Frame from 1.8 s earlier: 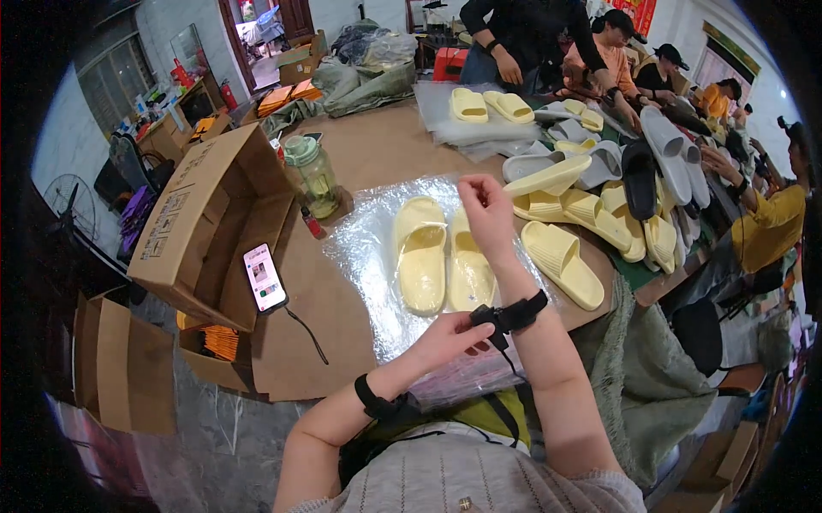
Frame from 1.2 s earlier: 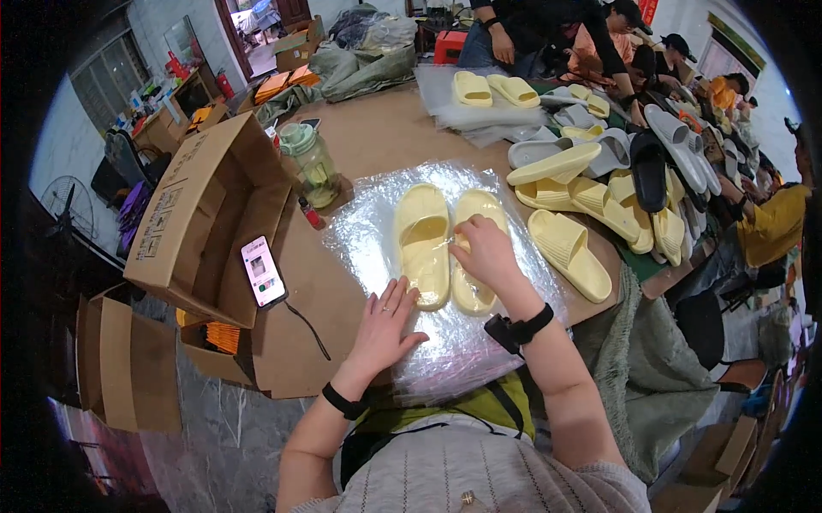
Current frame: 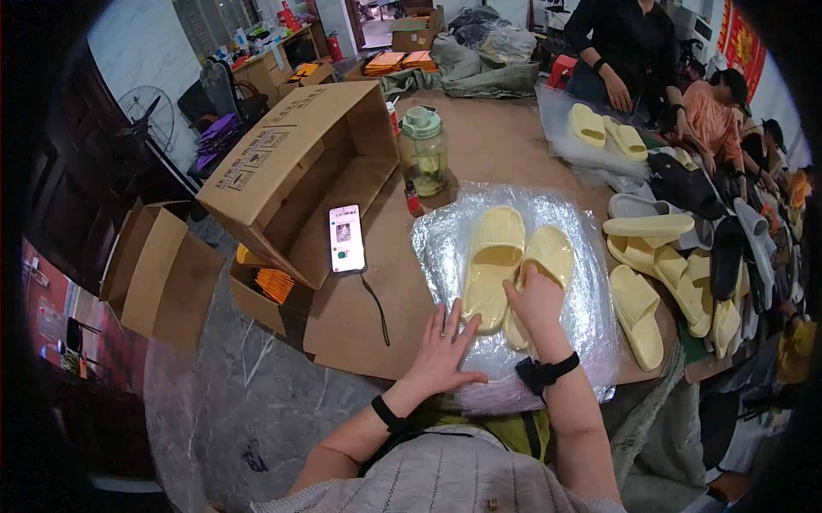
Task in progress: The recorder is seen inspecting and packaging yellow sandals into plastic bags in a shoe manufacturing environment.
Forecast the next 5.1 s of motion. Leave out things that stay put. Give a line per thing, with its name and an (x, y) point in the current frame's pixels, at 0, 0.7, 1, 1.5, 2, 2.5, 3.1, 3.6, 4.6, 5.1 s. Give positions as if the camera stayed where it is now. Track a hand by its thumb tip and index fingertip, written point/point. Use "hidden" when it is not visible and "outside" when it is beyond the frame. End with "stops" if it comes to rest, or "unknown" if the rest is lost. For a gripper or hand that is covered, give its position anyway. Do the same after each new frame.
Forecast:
pair of yellow sandals in a clear bag: (516, 273) (527, 273) (540, 278) (673, 391) (634, 459) hidden hidden hidden hidden hidden
yellow slide sandal: (649, 227) (649, 227) (649, 227) (649, 227) (649, 227) (649, 227) (649, 227) (686, 260) (753, 251) (590, 295)
yellow slide sandal: (635, 253) (635, 253) (635, 253) (635, 253) (635, 253) (635, 253) (681, 301) (707, 294) (779, 259) (620, 262)
yellow slide sandal: (676, 277) (676, 277) (676, 277) (676, 277) (676, 277) (676, 277) (638, 326) (651, 301) (659, 306) (659, 306)
left hand: (485, 377)/(475, 315) (485, 383)/(476, 314) (484, 370)/(476, 312) (472, 366)/(465, 313) (457, 366)/(464, 313) (464, 365)/(466, 313) stops
right hand: (505, 281)/(527, 278) (523, 262)/(539, 271) (544, 267)/(550, 276) (680, 400)/(675, 402) (665, 454)/(667, 464) (645, 323)/(667, 304) (664, 327)/(673, 317) (673, 306)/(697, 293) (730, 301)/(761, 283) (608, 300)/(629, 257)

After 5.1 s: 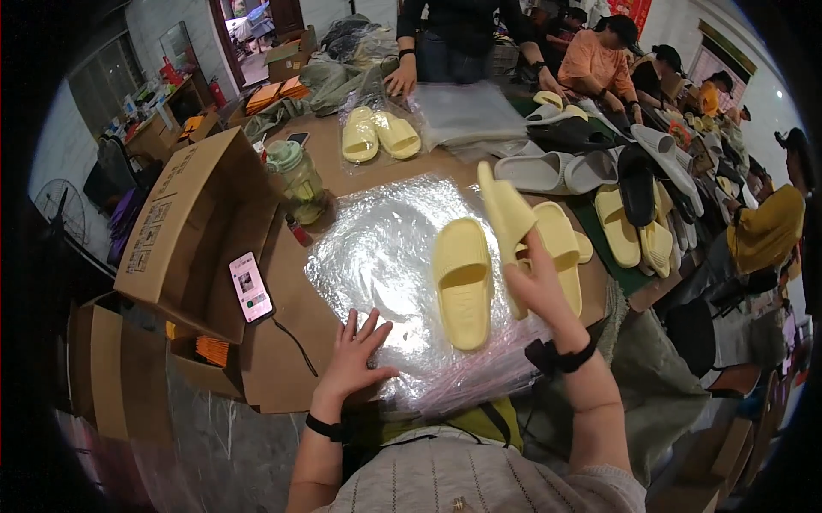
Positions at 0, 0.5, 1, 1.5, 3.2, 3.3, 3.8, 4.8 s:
yellow slide sandal: (462, 282) (462, 282) (462, 282) (462, 282) (462, 282) (462, 282) (462, 282) (418, 301)
yellow slide sandal: (507, 228) (510, 253) (497, 262) (503, 248) (507, 251) (507, 248) (480, 235) (486, 263)
right hand: (510, 269)/(519, 220) (516, 269)/(518, 243) (510, 279)/(540, 261) (525, 281)/(530, 255) (487, 288)/(501, 262) (486, 289)/(500, 264) (476, 289)/(486, 259) (486, 313)/(486, 280)

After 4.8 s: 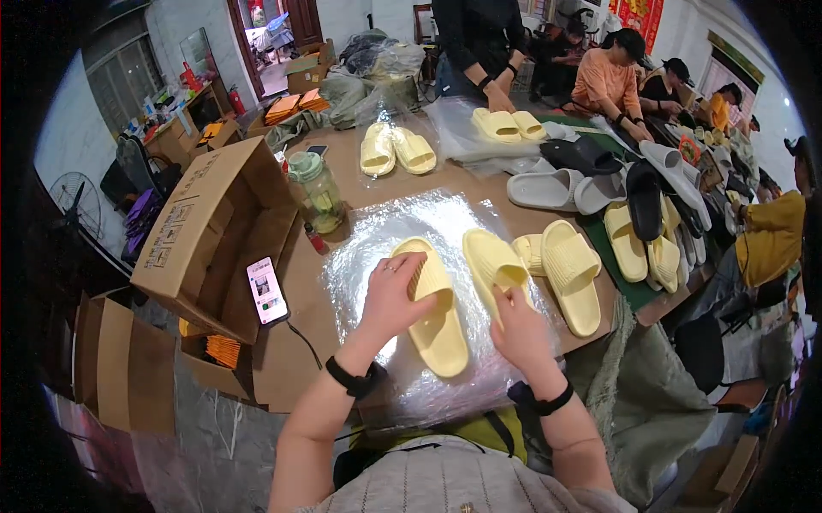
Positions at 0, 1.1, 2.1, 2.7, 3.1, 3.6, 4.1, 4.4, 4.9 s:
yellow slide sandal: (430, 305) (543, 333) (489, 393) (441, 305) stops
yellow slide sandal: (497, 273) (575, 302) (534, 360) (491, 297) (485, 307) (482, 288) stops
clear plastic bag: (434, 304) (434, 304) (441, 300) (456, 306) (461, 309) (458, 301) stops
left hand: (433, 301)/(423, 259) (430, 347)/(426, 302) (450, 344)/(456, 325) (472, 394)/(485, 359) (418, 344)/(391, 308) (418, 353)/(396, 317) (255, 282)/(238, 265) (261, 293)/(251, 268) (262, 292)/(253, 271)
right hand: (495, 323)/(497, 291) (563, 335)/(569, 335) (511, 389)/(526, 387) (465, 324)/(478, 305) (503, 402)/(500, 394) (456, 303)/(479, 306) (460, 303)/(478, 306) stops

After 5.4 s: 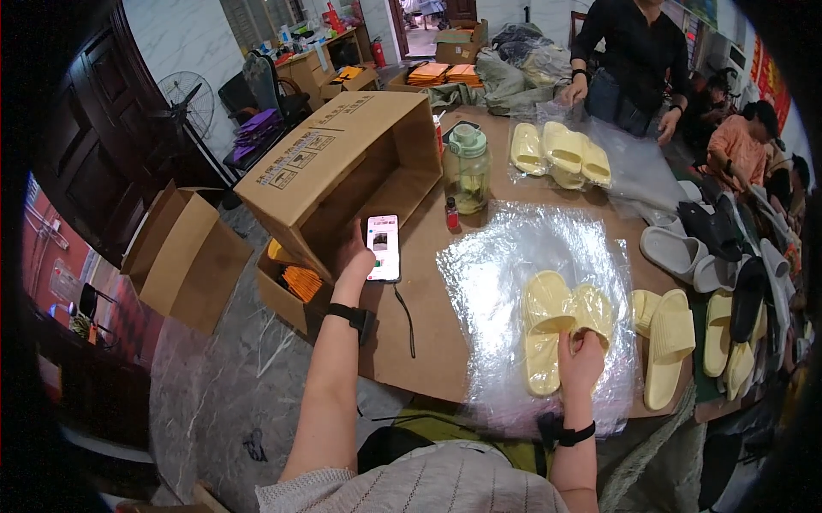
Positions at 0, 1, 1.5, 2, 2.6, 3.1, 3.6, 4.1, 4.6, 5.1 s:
yellow slide sandal: (591, 322) (591, 321) (590, 321) (591, 321) (591, 322) (590, 321) (591, 321) (588, 320) (591, 331) (594, 340)
left hand: (365, 256)/(355, 222) (376, 270)/(373, 235) (379, 270)/(368, 233) (367, 264)/(366, 234) (373, 265)/(364, 236) (365, 239)/(361, 236) (361, 238)/(362, 237) (360, 244)/(358, 238) (501, 385)/(507, 335) (491, 379)/(492, 327)
right hand: (565, 333)/(578, 344) (565, 334)/(578, 344) (565, 334)/(579, 342) (565, 334)/(579, 344) (565, 335)/(579, 344) (565, 335)/(578, 344) (567, 334)/(580, 344) (561, 332)/(573, 339) (560, 333)/(570, 341) (556, 335)/(564, 334)

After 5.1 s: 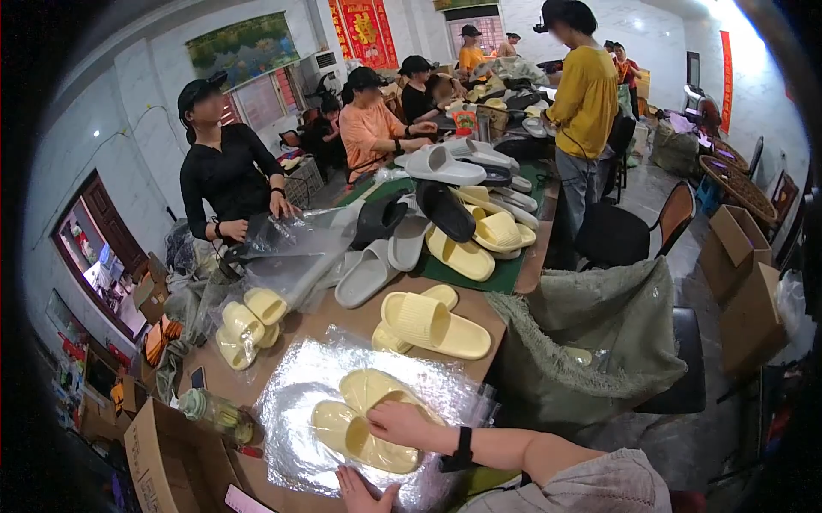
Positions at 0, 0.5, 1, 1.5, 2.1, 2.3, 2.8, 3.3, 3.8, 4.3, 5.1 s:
yellow slide sandal: (360, 436) (497, 354) (567, 359) hidden hidden hidden hidden hidden hidden hidden hidden
yellow slide sandal: (388, 399) (539, 334) (589, 362) hidden hidden hidden hidden hidden hidden hidden hidden
yellow slide sandal: (434, 326) (434, 326) (434, 326) (423, 322) (420, 345) (417, 348) (417, 343) (406, 320) (392, 446) (430, 396) (416, 453)
yellow slide sandal: (396, 333) (396, 333) (396, 333) (396, 333) (396, 333) (396, 333) (397, 319) (415, 274) (393, 402) (448, 353) (422, 405)
clear plastic bag: (372, 417) (513, 340) (577, 359) hidden hidden hidden hidden hidden hidden hidden hidden
clear plastic bag: hidden (367, 424) (367, 424) (367, 424) (367, 424) (367, 424) (367, 424) (367, 424) (367, 424) (367, 424) (349, 414)
left hand: (395, 487)/(350, 470) (402, 494)/(351, 474) (402, 493)/(347, 470) (407, 490)/(352, 470) (408, 489)/(352, 471) (409, 488)/(353, 470) (406, 488)/(351, 471) (408, 489)/(354, 471) (409, 494)/(367, 463) (414, 484)/(393, 463) (385, 462)/(377, 449)
right hand: (372, 427)/(375, 419) (554, 328)/(551, 325) (577, 356)/(577, 367) (423, 344)/(433, 331) (415, 365)/(422, 355) (423, 371)/(422, 363) (423, 320)/(414, 301) (428, 298)/(429, 292) (394, 426)/(400, 416) (455, 378)/(455, 370) (433, 434)/(425, 420)

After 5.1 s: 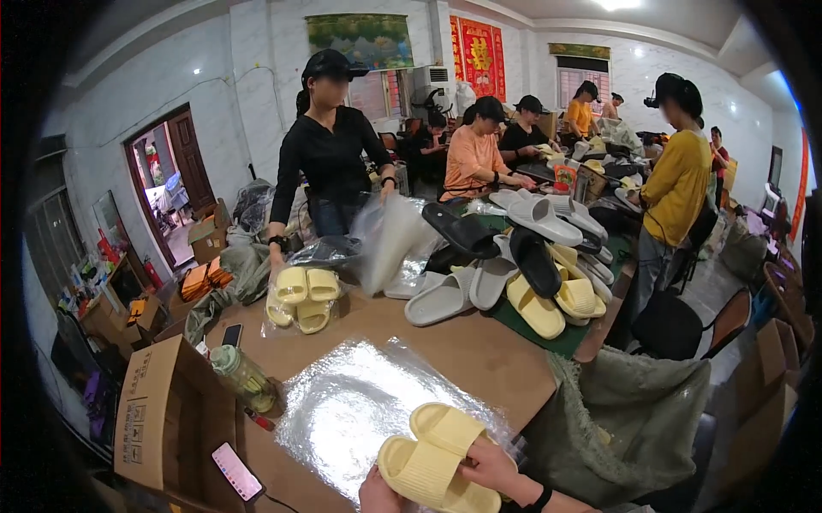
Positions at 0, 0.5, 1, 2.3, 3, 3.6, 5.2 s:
yellow slide sandal: (434, 478) (455, 474) (462, 495) (388, 447) (382, 447) (474, 444) hidden
yellow slide sandal: (460, 437) (474, 430) (482, 455) (425, 424) (420, 417) (499, 411) hidden
clear plastic bag: (379, 421) (371, 430) (383, 429) (400, 433) (398, 429) (480, 428) hidden
left hand: (399, 477)/(395, 462) (393, 473)/(393, 465) (401, 469)/(403, 457) (394, 487)/(360, 465) (397, 491)/(363, 464) (422, 498)/(372, 463) (410, 503)/(364, 469)
right hand: (457, 467)/(456, 452) (479, 459)/(478, 444) (474, 481)/(485, 475) (454, 442)/(451, 437) (393, 436)/(405, 434) (496, 430)/(500, 426) (549, 320)/(577, 293)

